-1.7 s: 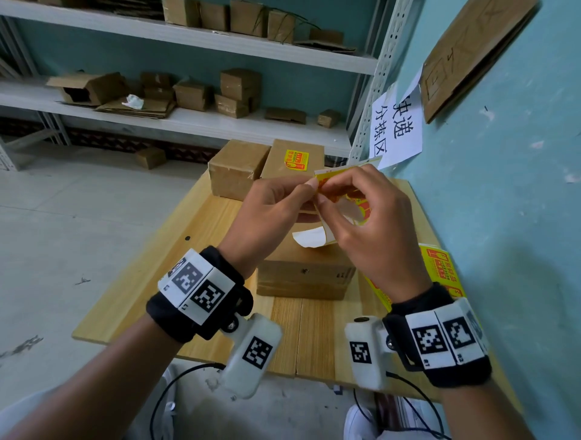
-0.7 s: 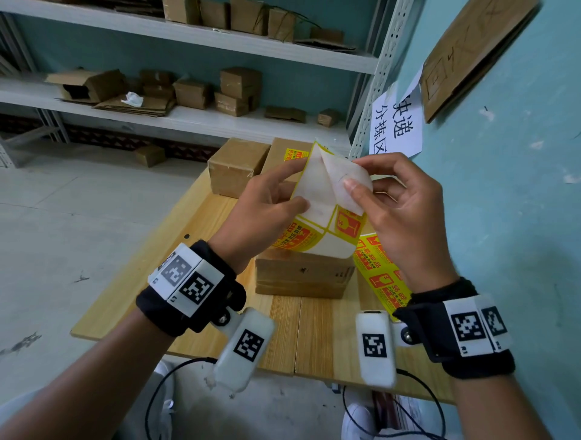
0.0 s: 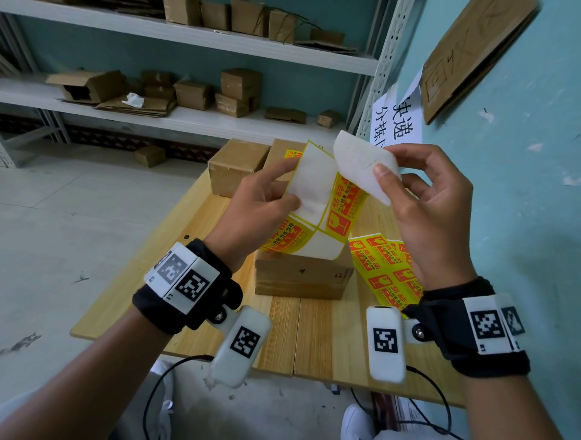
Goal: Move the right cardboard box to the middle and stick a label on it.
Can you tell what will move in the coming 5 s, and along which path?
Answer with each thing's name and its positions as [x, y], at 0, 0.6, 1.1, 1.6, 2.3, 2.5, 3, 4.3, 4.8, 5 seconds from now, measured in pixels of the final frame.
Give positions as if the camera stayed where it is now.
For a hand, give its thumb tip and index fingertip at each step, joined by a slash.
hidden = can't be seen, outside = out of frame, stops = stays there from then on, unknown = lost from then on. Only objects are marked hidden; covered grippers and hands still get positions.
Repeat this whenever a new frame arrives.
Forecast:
partly used label sheet: [311, 204] [281, 194] [207, 235] [209, 240] stops
yellow fragile label: [364, 165] [396, 165] [382, 180] [363, 187] [340, 183] [343, 183] [324, 203] [308, 233] stops
left hand: [297, 201]/[311, 161] [267, 183]/[276, 144] [198, 214]/[201, 200] [215, 216]/[210, 204] [328, 215]/[320, 201] [323, 209]/[319, 197] [296, 194]/[299, 191] [302, 229]/[294, 226] [300, 231]/[293, 229] [300, 232]/[292, 231]
right hand: [381, 167]/[388, 154] [398, 161]/[413, 154] [382, 177]/[394, 170] [361, 188]/[375, 181] [323, 193]/[335, 194] [328, 186]/[339, 185] [339, 208]/[338, 199] [317, 226]/[321, 224] [316, 229]/[320, 227] [315, 230]/[319, 228]

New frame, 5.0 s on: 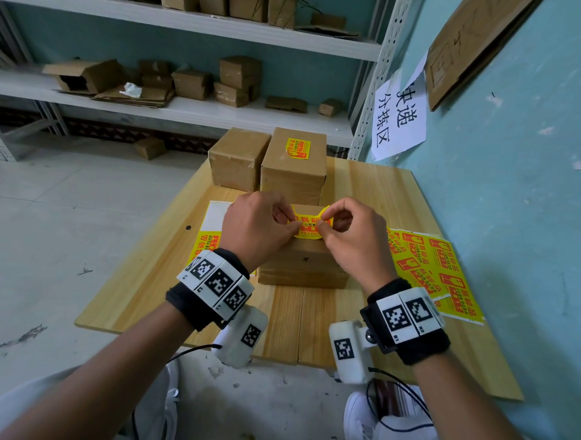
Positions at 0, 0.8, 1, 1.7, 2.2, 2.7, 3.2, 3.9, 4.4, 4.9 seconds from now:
left hand: [303, 221]/[295, 220] [306, 227]/[288, 216] [302, 228]/[290, 214] [298, 226]/[289, 187] [291, 227]/[286, 188] [276, 212]/[277, 189] [307, 221]/[280, 197] [295, 211]/[284, 201] [283, 211]/[284, 201] [306, 215]/[283, 201]
right hand: [318, 219]/[322, 217] [312, 225]/[323, 221] [312, 226]/[323, 222] [315, 231]/[336, 198] [327, 232]/[344, 195] [345, 229]/[352, 196] [310, 219]/[342, 200] [325, 217]/[342, 201] [339, 218]/[341, 201] [313, 217]/[343, 204]

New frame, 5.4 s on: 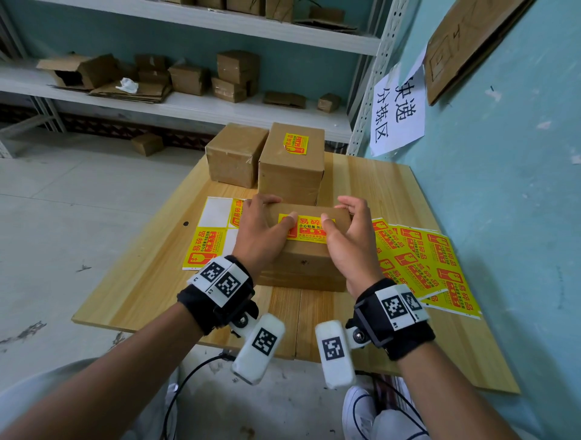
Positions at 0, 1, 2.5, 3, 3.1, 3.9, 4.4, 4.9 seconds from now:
left hand: [294, 209]/[280, 195] [300, 225]/[278, 191] [292, 206]/[282, 195] [291, 208]/[284, 192] [298, 219]/[284, 192] [286, 207]/[284, 198] [269, 207]/[280, 196] [272, 216]/[276, 200]
right hand: [324, 213]/[337, 196] [306, 229]/[333, 199] [322, 213]/[336, 197] [327, 213]/[340, 199] [315, 223]/[338, 199] [328, 215]/[339, 200] [339, 222]/[342, 202] [356, 215]/[349, 199]

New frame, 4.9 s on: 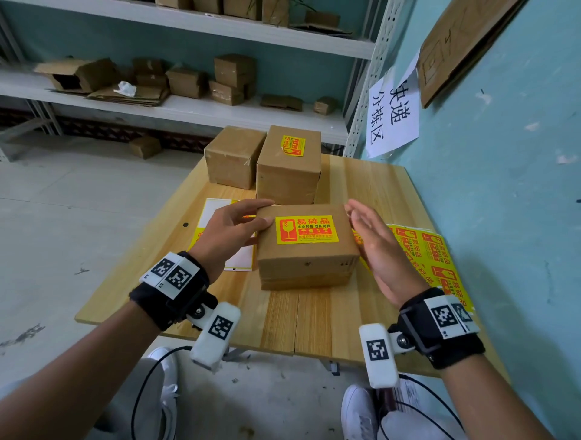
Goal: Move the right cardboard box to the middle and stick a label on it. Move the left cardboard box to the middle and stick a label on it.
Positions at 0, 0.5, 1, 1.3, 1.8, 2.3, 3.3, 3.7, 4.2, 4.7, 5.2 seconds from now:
flat brown cardboard box: [306, 246] [336, 201] [362, 174] [355, 181] [347, 175] stops
taped brown cardboard box: [232, 157] [232, 157] [232, 157] [232, 157] [232, 157] [232, 157] [228, 149] [216, 132] [300, 189] [311, 244] [316, 254]
yellow fragile label: [306, 229] [338, 186] [363, 162] [354, 166] [351, 162] stops
left hand: [271, 215]/[275, 200] [304, 200]/[299, 191] [342, 197]/[332, 180] [346, 193]/[331, 180] [348, 197]/[329, 177] [308, 185]/[314, 177] [209, 155]/[212, 151] [192, 139]/[201, 141] [257, 174]/[264, 175] [262, 219]/[282, 216] [272, 198]/[276, 200]
right hand: [352, 214]/[346, 199] [350, 208]/[347, 213] [375, 178]/[368, 182] [366, 179]/[370, 185] [362, 191]/[380, 183] [344, 185]/[361, 174] [216, 154]/[234, 152] [221, 135]/[237, 122] [334, 169]/[339, 182] [331, 235]/[362, 218] [337, 225]/[344, 215]

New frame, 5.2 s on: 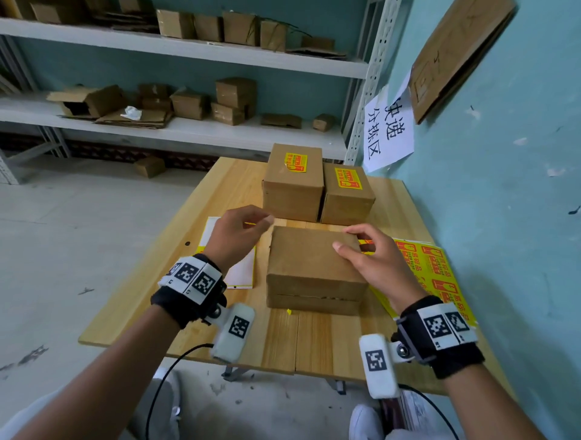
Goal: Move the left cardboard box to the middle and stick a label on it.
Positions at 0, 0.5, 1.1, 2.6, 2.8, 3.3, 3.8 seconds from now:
partly used label sheet: [236, 266] [234, 254] [231, 257] [246, 202] [274, 214] [333, 175] [343, 172]
left hand: [271, 216]/[274, 217] [240, 238]/[231, 232] [233, 251]/[213, 230] [258, 192]/[253, 175] [287, 204]/[284, 183] [283, 170]/[283, 185] [299, 188]/[304, 188]
right hand: [335, 241]/[342, 230] [333, 242]/[342, 232] [333, 242]/[341, 232] [317, 191]/[311, 194] [305, 200]/[303, 215] [356, 182]/[350, 182] [346, 186]/[344, 182]

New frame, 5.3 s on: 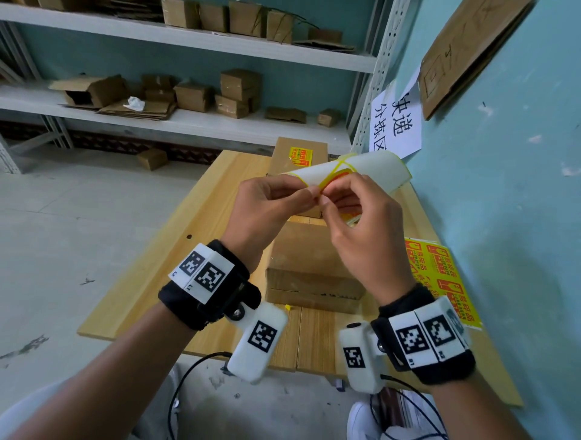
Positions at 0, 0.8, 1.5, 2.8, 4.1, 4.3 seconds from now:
partly used label sheet: [350, 174] [356, 175] [355, 174] [348, 174] [322, 175] [325, 175]
left hand: [314, 193]/[314, 199] [317, 192]/[321, 201] [317, 192]/[321, 202] [314, 182]/[327, 205] [314, 184]/[328, 199] [318, 184]/[330, 199]

